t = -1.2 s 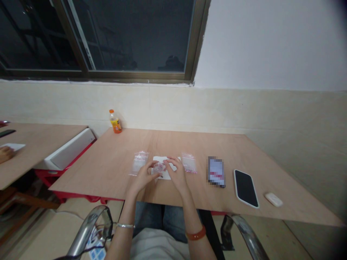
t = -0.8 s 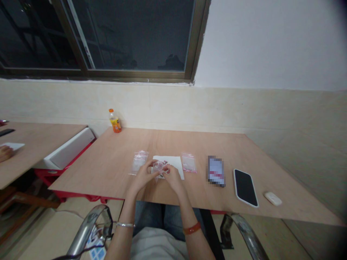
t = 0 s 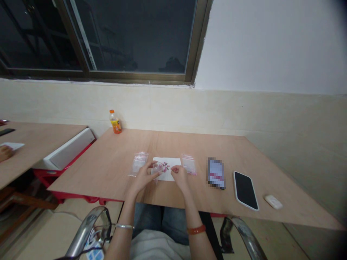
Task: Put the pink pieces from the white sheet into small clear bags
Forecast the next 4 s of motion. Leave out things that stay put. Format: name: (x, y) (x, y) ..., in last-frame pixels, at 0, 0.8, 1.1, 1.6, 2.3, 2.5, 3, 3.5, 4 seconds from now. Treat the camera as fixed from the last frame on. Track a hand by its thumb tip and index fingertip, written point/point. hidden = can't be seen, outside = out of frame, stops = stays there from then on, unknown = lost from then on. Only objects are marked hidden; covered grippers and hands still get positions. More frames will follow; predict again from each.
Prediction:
left hand: (160, 172)/(159, 164) (160, 171)/(159, 163) (160, 167)/(156, 163) (155, 161)/(157, 163) (153, 160)/(153, 167) (156, 161)/(156, 167) stops
right hand: (173, 172)/(170, 170) (160, 169)/(159, 165) (158, 176)/(161, 160) (163, 168)/(160, 165) (158, 166)/(157, 164) (160, 164)/(160, 164) (163, 163)/(163, 163) (163, 163)/(163, 163) (165, 161)/(165, 162)

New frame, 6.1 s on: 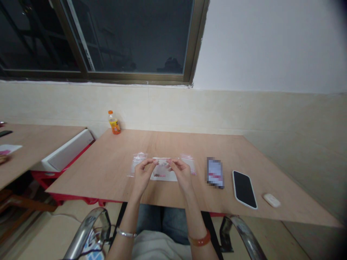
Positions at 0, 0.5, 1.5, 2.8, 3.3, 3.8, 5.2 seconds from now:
small clear zip bag: (162, 169) (162, 169) (163, 169) (188, 167) (187, 161) stops
left hand: (157, 162)/(157, 163) (159, 163)/(160, 164) (162, 163)/(164, 163) (184, 165)/(186, 162) (183, 161)/(184, 161) (183, 163)/(184, 161) (184, 164)/(185, 164)
right hand: (169, 161)/(167, 162) (166, 164)/(165, 164) (165, 163)/(163, 166) (190, 162)/(189, 163) unknown

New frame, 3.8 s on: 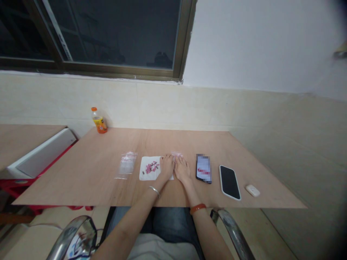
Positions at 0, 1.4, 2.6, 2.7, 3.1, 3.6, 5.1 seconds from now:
small clear zip bag: (127, 165) (127, 165) (128, 163) (128, 163) (127, 163) (126, 164) (149, 168)
left hand: (173, 161)/(174, 158) (174, 162)/(175, 162) (126, 168)/(120, 167) (126, 169)/(121, 167) (125, 171)/(120, 168) (125, 168)/(121, 164) (150, 171)/(153, 161)
right hand: (176, 163)/(175, 157) (176, 163)/(176, 157) (176, 162)/(177, 157) (175, 162)/(177, 157) (175, 162)/(177, 157) (173, 155)/(176, 148) (156, 163)/(155, 167)

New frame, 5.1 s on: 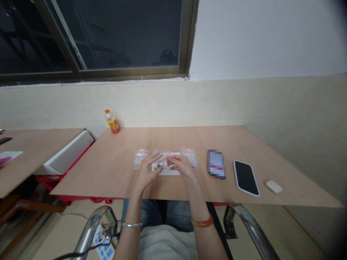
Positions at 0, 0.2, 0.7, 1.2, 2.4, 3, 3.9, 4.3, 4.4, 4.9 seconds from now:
small clear zip bag: (160, 162) (162, 164) (162, 164) (162, 163) (160, 162) (161, 159) (164, 164) (162, 167) (161, 168) (147, 163)
left hand: (162, 166)/(164, 157) (168, 167)/(167, 160) (163, 160)/(168, 165) (164, 163)/(165, 160) (156, 162)/(160, 162) (160, 166)/(162, 155) (167, 170)/(167, 156) (165, 173)/(165, 157) (164, 174)/(165, 159) (153, 164)/(149, 156)
right hand: (167, 158)/(167, 162) (167, 157)/(166, 161) (167, 158)/(164, 161) (165, 161)/(163, 164) (165, 161)/(166, 165) (163, 164)/(160, 163) (170, 163)/(164, 159) (165, 170)/(161, 164) (164, 170)/(160, 165) (165, 163)/(162, 161)

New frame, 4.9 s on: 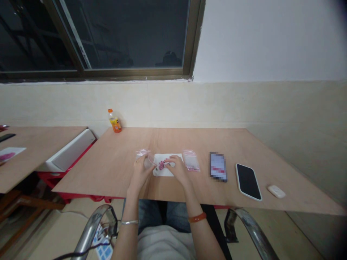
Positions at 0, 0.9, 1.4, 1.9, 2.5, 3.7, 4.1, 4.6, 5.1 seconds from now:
small clear zip bag: (149, 163) (152, 166) (155, 166) (153, 164) (152, 163) (161, 166) stops
left hand: (154, 165)/(151, 156) (158, 168)/(153, 159) (160, 168)/(157, 159) (158, 164)/(156, 158) (158, 164)/(157, 156) (162, 166)/(160, 156) (162, 166)/(160, 155) (164, 168)/(163, 158) (164, 169)/(163, 159)
right hand: (166, 164)/(164, 162) (164, 160)/(165, 162) (170, 158)/(168, 156) (166, 168)/(166, 167) (167, 165)/(167, 165) (169, 166)/(169, 165) (168, 166)/(168, 166) (173, 153)/(172, 153) (170, 158)/(169, 157)

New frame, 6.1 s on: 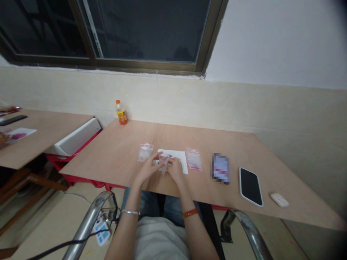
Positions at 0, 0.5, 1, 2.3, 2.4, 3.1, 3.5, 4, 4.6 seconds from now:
right hand: (167, 164)/(165, 162) (165, 165)/(163, 163) (173, 155)/(172, 156) (171, 161)/(170, 160) (172, 158)/(172, 158) (172, 152)/(170, 152) (175, 151)/(172, 151) (169, 163)/(168, 160) (168, 164)/(168, 162)

